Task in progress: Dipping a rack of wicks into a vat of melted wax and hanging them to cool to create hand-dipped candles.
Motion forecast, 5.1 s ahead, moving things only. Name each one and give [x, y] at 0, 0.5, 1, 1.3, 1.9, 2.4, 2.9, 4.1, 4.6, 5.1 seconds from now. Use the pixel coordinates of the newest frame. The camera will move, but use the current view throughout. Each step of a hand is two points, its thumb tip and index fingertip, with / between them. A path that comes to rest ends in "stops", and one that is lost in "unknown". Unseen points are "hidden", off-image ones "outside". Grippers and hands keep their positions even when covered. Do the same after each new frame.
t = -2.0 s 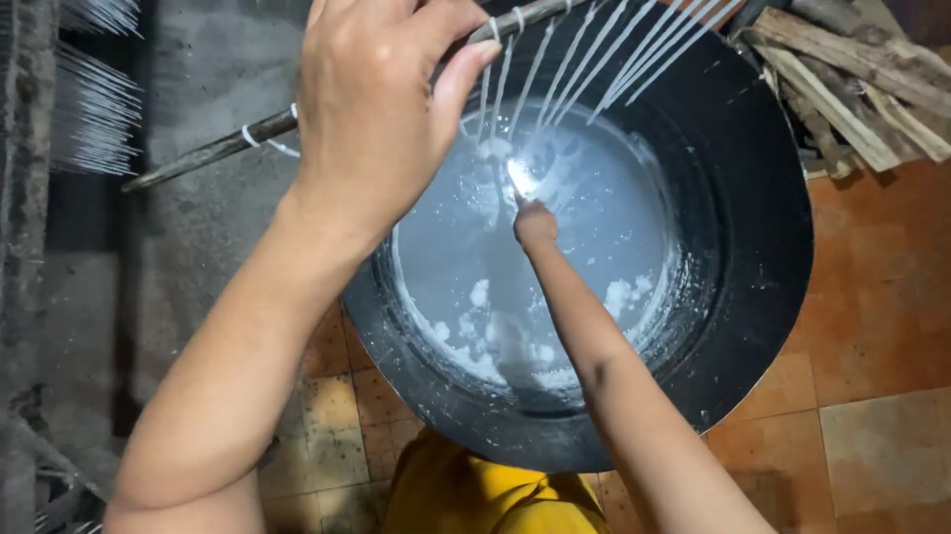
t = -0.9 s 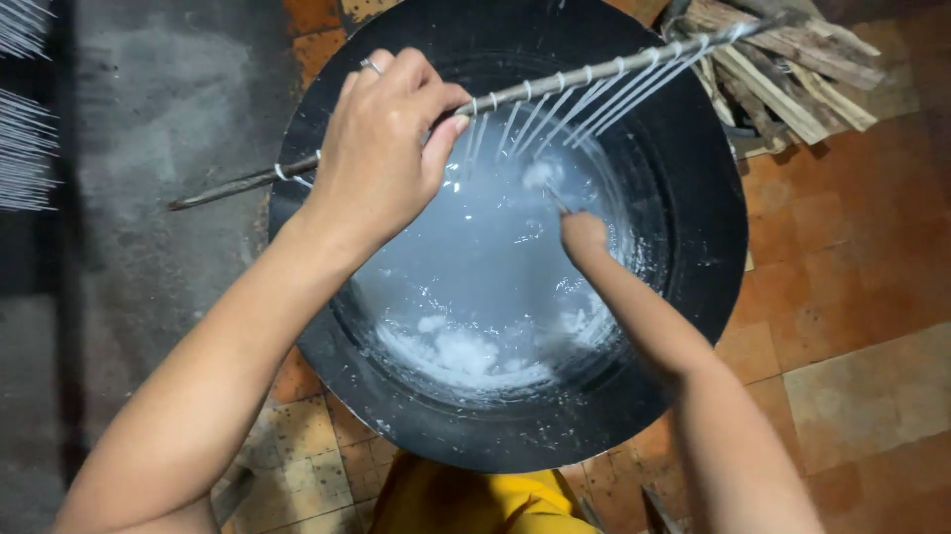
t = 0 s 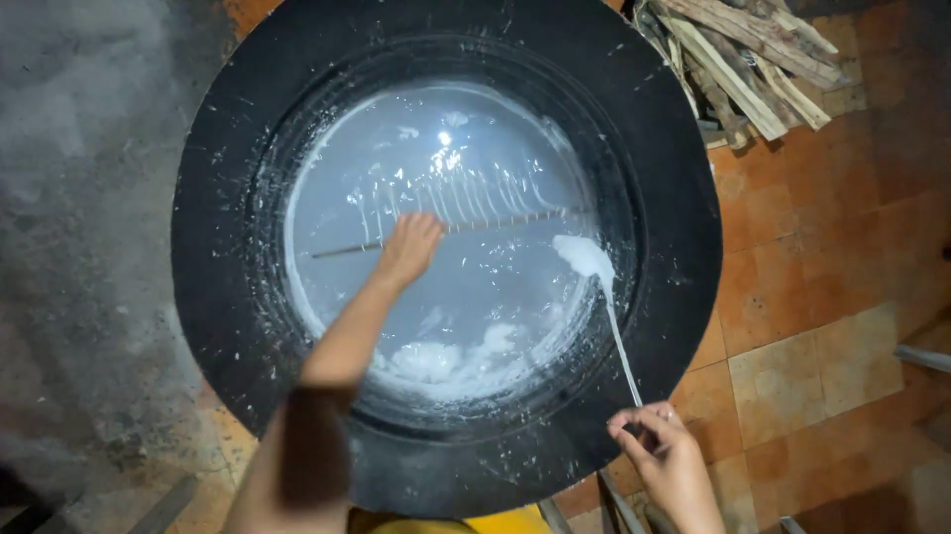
wooden rod with hanging wicks: [446, 231] [449, 247] [448, 225] [458, 252] [465, 439] [407, 532] outside [358, 525] [345, 453] outside
wax-coated metal ladle: [614, 323] [627, 281] [735, 167] [912, 186] outside outside [765, 372] [731, 333] [700, 350] outside
left hand: [440, 237]/[442, 229] [438, 252]/[442, 247] [441, 232]/[436, 229] [447, 262]/[443, 251] [460, 463]/[444, 423] outside/[444, 508] outside outside outside outside
right hand: [616, 432]/[610, 425] [607, 393]/[612, 407] [682, 292]/[679, 295] [755, 307]/[746, 290] [802, 386]/[856, 363] [765, 500]/[815, 444] [663, 498]/[678, 464] [649, 454]/[671, 422] [637, 467]/[662, 432] outside

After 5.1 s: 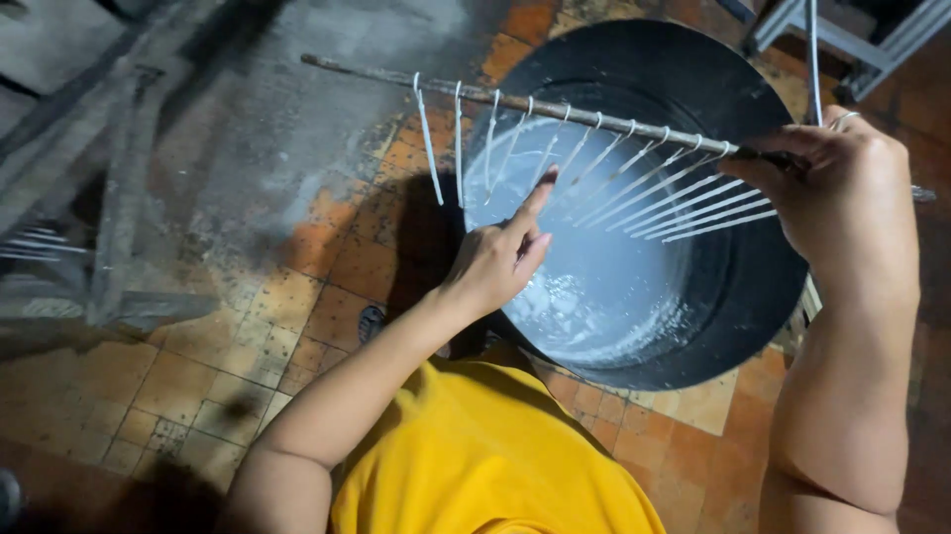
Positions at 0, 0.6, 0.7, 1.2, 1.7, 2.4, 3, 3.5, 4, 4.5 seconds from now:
wooden rod with hanging wicks: [553, 111] [297, 29] [249, 15] outside outside outside outside outside outside outside
wax-coated metal ladle: [813, 37] outside outside outside outside outside outside outside outside outside
left hand: [546, 238]/[545, 180] [353, 212]/[348, 158] [344, 214]/[320, 160] [137, 164]/[51, 99] [140, 188]/[105, 135] outside outside outside outside outside
right hand: [731, 170]/[751, 145] [478, 45]/[487, 21] [427, 27]/outside outside outside outside outside outside outside outside

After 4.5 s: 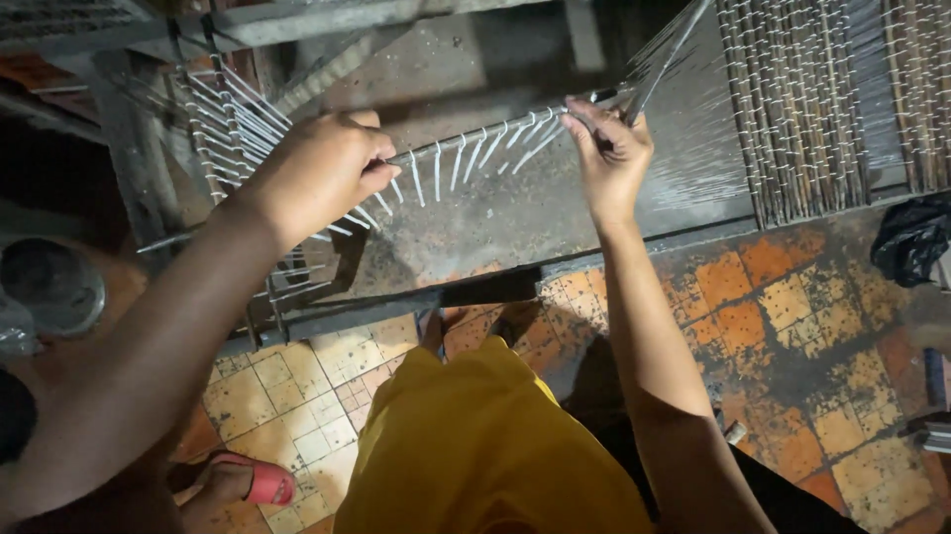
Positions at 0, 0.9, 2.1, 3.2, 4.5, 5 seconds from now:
wooden rod with hanging wicks: [394, 159] [394, 172] [315, 182] [290, 188] [377, 144] [377, 144]
wooden rod with hanging wicks: hidden hidden [736, 80] [736, 80] [736, 80] [715, 104]
wax-coated metal ladle: [676, 44] [702, 49] [689, 164] [571, 188] outside outside
left hand: [390, 173]/[385, 169] [395, 188]/[390, 182] [328, 177]/[323, 176] [300, 194]/[292, 191] [728, 143]/[704, 121] [726, 116]/[703, 116]
right hand: [560, 120]/[569, 103] [609, 109]/[603, 124] [594, 256]/[602, 267] [532, 292]/[542, 306] [833, 208]/[828, 224] [866, 173]/[928, 154]

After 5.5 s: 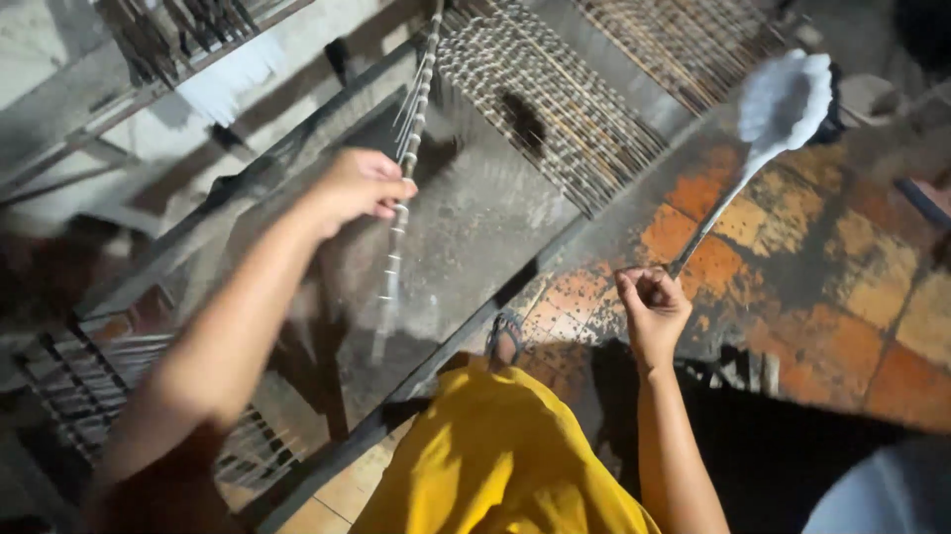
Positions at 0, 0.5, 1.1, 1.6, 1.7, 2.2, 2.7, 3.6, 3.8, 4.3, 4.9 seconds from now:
wooden rod with hanging wicks: [406, 185] [537, 358] outside outside outside outside outside outside outside outside outside
wax-coated metal ladle: [736, 185] outside outside hidden hidden hidden outside outside outside outside outside
left hand: [412, 191]/[403, 181] [529, 386]/[523, 376] outside outside outside outside outside outside outside outside outside
right hand: [616, 271]/[630, 275] [805, 532]/[793, 514] outside outside outside outside outside outside outside outside outside

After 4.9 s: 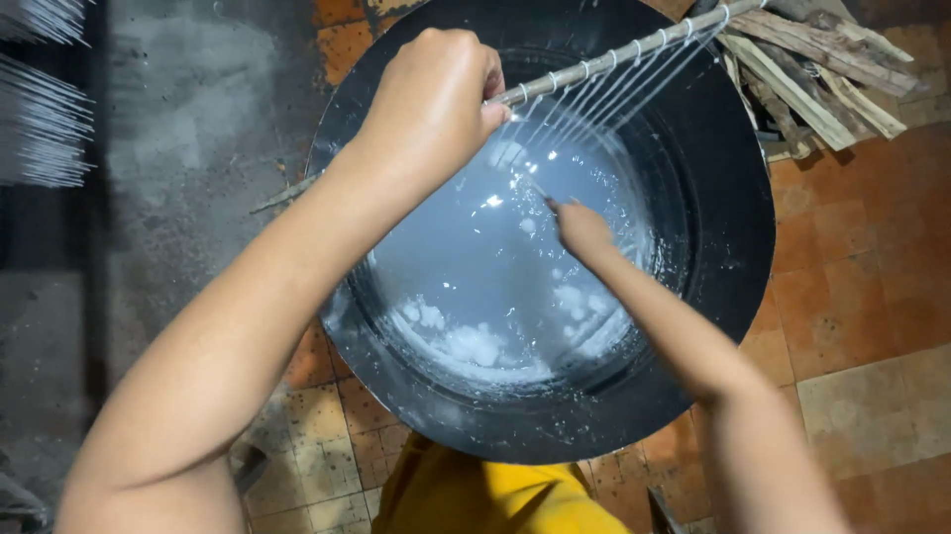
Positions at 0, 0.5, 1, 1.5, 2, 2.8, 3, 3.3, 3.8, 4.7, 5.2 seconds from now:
wooden rod with hanging wicks: [498, 101] [519, 117] [515, 169] [507, 238] [504, 239] [509, 233] [516, 211] [545, 185] [500, 214] [483, 232] [482, 238]
wax-coated metal ladle: [530, 184] [563, 262] [624, 311] [652, 246] [631, 163] [736, 192] [749, 163] [822, 90] [838, 106] [818, 144] [812, 137]
left hand: [499, 117]/[487, 110] [511, 130]/[500, 123] [499, 177]/[494, 171] [490, 244]/[492, 244] [496, 242]/[492, 245] [497, 236]/[494, 238] [501, 217]/[498, 214] [521, 186]/[516, 181] [521, 220]/[516, 228] [639, 247]/[607, 240] [604, 259]/[603, 189]
right hand: [573, 222]/[544, 198] [597, 288]/[564, 267] [642, 391]/[635, 387] [638, 340]/[631, 342] [606, 250]/[622, 224] [659, 280]/[666, 268] [682, 266]/[689, 234] [701, 211]/[706, 191] [734, 233]/[745, 205] [736, 256]/[732, 233] [736, 259]/[732, 240]

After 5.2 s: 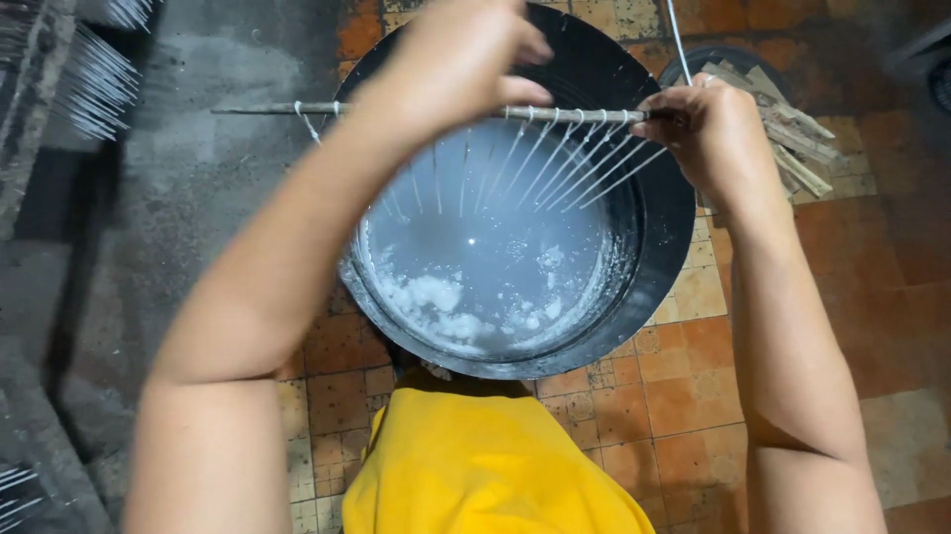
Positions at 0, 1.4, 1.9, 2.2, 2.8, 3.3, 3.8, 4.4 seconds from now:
wooden rod with hanging wicks: [461, 110] [499, 80] [496, 18] [508, 8] [506, 68] [496, 165] [486, 216] [483, 210]
wax-coated metal ladle: [675, 30] [675, 225] [481, 156] [489, 222] [549, 196] [578, 265] [578, 267] [599, 220]
left hand: [543, 105]/[543, 56] [493, 82]/[489, 78] [478, 17]/[480, 10] [476, 27]/[472, 22] [505, 69]/[502, 63] [485, 167]/[485, 164] [472, 221]/[477, 219] [466, 218]/[477, 214]
right hand: [637, 130]/[635, 117] [704, 327]/[699, 287] [497, 190]/[486, 171] [502, 246]/[495, 240] [575, 225]/[548, 192] [605, 307]/[587, 303] [582, 341]/[579, 332] [598, 288]/[594, 300]

